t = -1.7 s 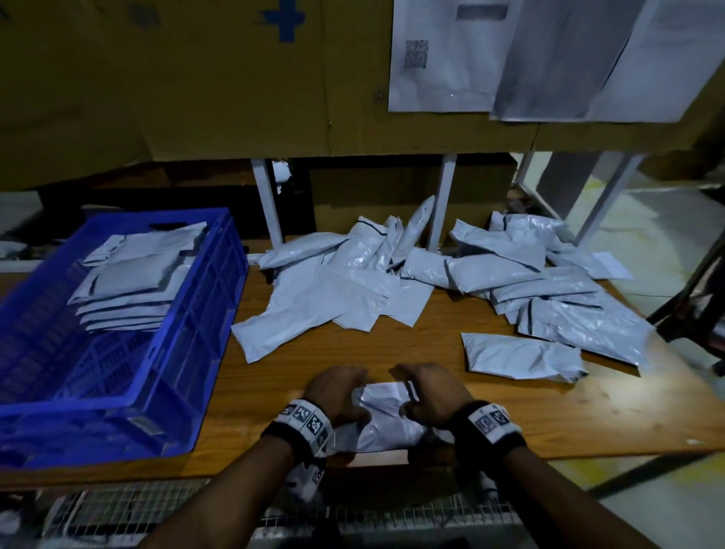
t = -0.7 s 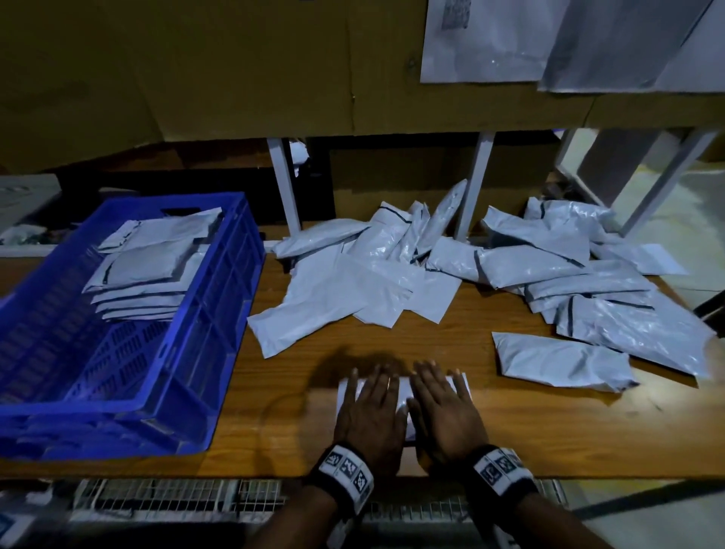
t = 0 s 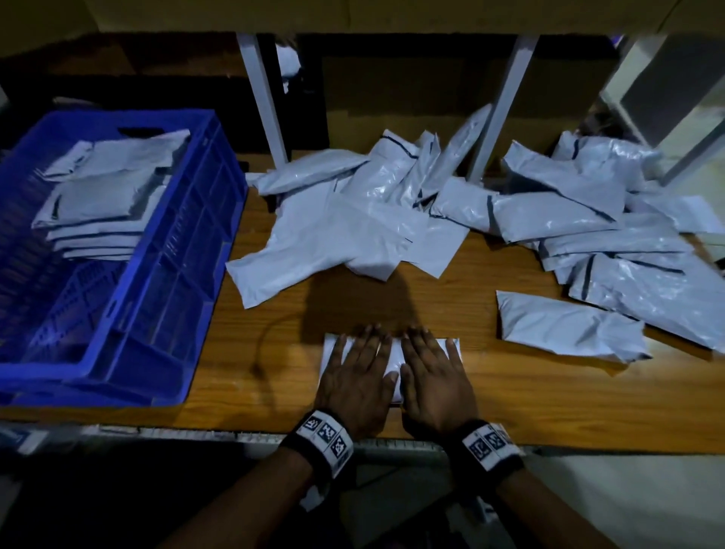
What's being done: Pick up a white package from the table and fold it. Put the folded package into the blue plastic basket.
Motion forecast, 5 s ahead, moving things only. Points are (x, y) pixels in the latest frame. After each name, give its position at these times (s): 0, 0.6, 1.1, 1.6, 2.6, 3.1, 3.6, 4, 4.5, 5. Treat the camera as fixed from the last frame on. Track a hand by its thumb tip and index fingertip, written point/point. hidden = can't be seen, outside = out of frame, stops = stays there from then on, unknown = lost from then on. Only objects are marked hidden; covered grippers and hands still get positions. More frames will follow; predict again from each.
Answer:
white plastic package: (393, 364) (393, 364) (389, 358) (396, 330) (401, 352) (402, 353) (402, 352) (391, 357) (239, 288) (65, 164)
left hand: (392, 372)/(384, 336) (393, 372)/(387, 337) (391, 359)/(374, 322) (350, 360)/(363, 343) (408, 365)/(392, 325) (404, 365)/(393, 327) (400, 364)/(379, 322) (366, 361)/(326, 329) (115, 290)/(94, 259) outside
right hand: (407, 367)/(406, 338) (405, 368)/(407, 338) (407, 360)/(409, 334) (435, 378)/(432, 346) (416, 361)/(422, 327) (416, 361)/(418, 332) (432, 354)/(445, 330) (420, 360)/(446, 364) (308, 272)/(307, 255) (102, 146)/(115, 153)

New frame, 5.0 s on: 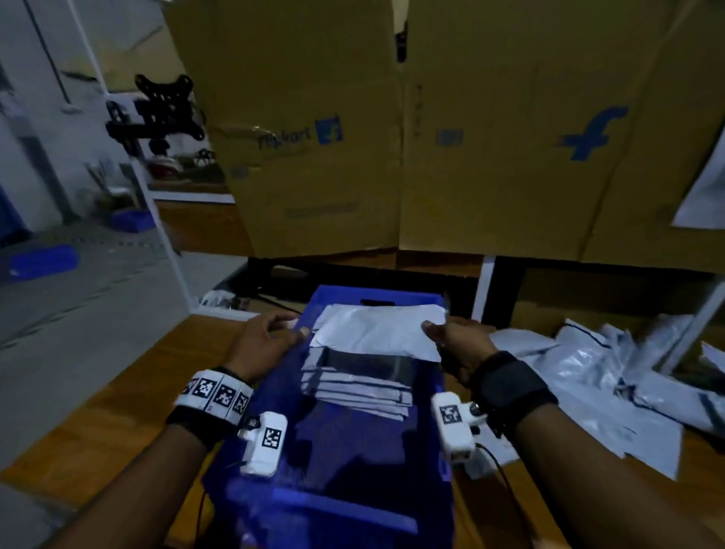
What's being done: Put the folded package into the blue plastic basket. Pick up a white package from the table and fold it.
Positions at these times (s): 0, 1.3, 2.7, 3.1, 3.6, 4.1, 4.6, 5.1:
white plastic package: (377, 332) (358, 340) stops
white plastic package: (685, 402) (685, 402) (685, 402) outside (694, 469) outside outside outside
left hand: (310, 332)/(297, 321) (319, 330)/(312, 319) (654, 381)/(631, 372) (715, 404)/(691, 391) outside/(705, 424) outside/(668, 548) outside/(676, 548) outside
right hand: (425, 326)/(425, 331) (394, 319)/(407, 336) outside outside outside outside outside outside

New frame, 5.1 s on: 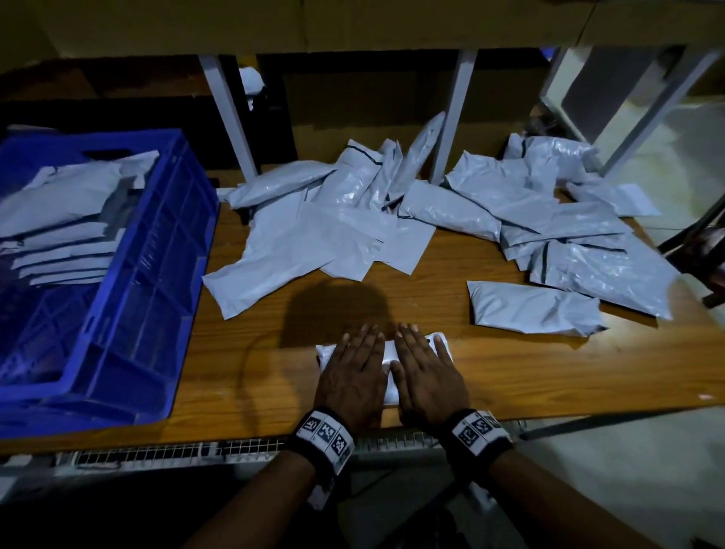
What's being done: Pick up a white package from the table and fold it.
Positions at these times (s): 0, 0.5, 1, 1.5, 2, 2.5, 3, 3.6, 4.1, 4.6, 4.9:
white plastic package: (385, 367) (385, 368) (372, 376) (375, 353) (377, 359) (379, 362) (379, 363) (378, 360) (392, 361) (275, 259) (98, 189)
left hand: (386, 368)/(376, 343) (385, 383)/(376, 336) (370, 381)/(373, 340) (349, 394)/(361, 347) (379, 369)/(371, 327) (376, 370)/(369, 339) (375, 367)/(369, 335) (379, 360)/(371, 333) (384, 354)/(373, 360) (287, 280)/(271, 269) (38, 205)/(20, 193)
right hand: (396, 363)/(399, 337) (397, 360)/(398, 336) (396, 372)/(389, 335) (389, 387)/(407, 375) (384, 365)/(386, 341) (385, 367)/(385, 336) (385, 366)/(385, 336) (382, 363)/(384, 332) (409, 343)/(432, 313) (340, 277)/(340, 272) (196, 199)/(218, 183)

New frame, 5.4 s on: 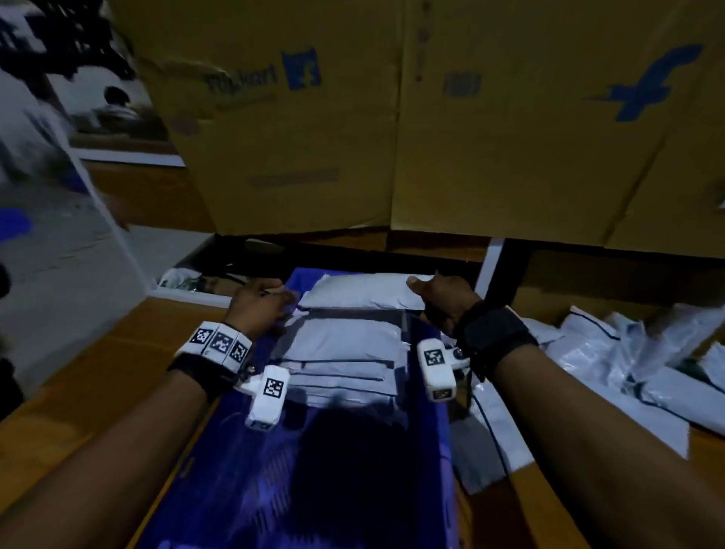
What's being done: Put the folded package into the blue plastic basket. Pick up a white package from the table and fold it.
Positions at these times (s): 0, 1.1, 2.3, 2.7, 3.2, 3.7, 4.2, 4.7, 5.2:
white plastic package: (362, 292) (342, 300) (375, 306) stops
white plastic package: (685, 396) (685, 396) (685, 396) (685, 396) (705, 416) (714, 443) outside outside outside
left hand: (291, 297)/(287, 289) (313, 341)/(337, 321) outside outside outside/(705, 370) (722, 421)/(705, 406) outside outside outside
right hand: (405, 282)/(414, 287) (372, 296)/(400, 305) outside outside outside outside outside outside outside

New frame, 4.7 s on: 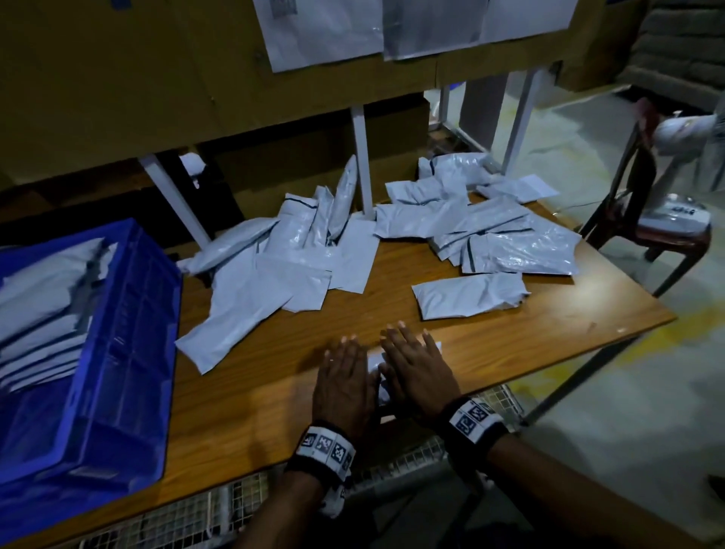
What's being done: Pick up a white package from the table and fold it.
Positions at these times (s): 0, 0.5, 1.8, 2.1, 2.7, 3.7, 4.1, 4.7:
white plastic package: (379, 371) (385, 381) (384, 354) (389, 358) (388, 362) (385, 384) (396, 370) (395, 361)
left hand: (373, 366)/(364, 357) (375, 380)/(364, 360) (383, 364)/(376, 361) (377, 353)/(375, 336) (395, 363)/(370, 333) (388, 400)/(361, 349) (367, 398)/(376, 361) (400, 386)/(386, 354)
right hand: (385, 366)/(386, 347) (386, 374)/(385, 352) (398, 383)/(403, 364) (392, 344)/(393, 330) (386, 356)/(385, 333) (407, 384)/(400, 334) (423, 395)/(417, 369) (414, 381)/(423, 360)

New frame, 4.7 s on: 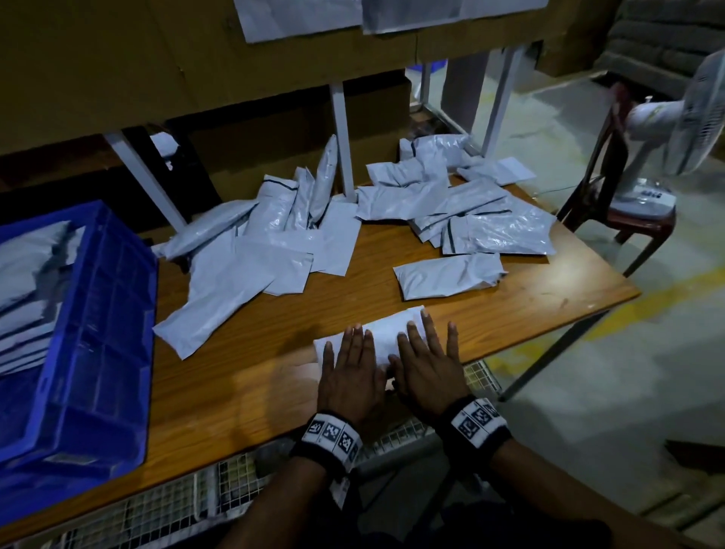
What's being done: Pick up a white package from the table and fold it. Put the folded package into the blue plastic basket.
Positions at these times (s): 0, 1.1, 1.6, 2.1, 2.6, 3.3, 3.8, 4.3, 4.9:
white plastic package: (377, 342) (376, 346) (375, 345) (375, 345) (375, 349) (355, 352) (77, 304) outside outside
left hand: (382, 364)/(368, 334) (378, 351)/(368, 332) (379, 352)/(368, 334) (378, 352)/(368, 332) (379, 357)/(356, 330) (323, 364)/(290, 348) outside outside outside
right hand: (396, 359)/(405, 339) (386, 342)/(387, 321) (386, 341)/(386, 321) (387, 339)/(387, 321) (385, 344)/(388, 326) (399, 336)/(419, 314) (168, 283)/(178, 252) outside (0, 232)/(32, 219)

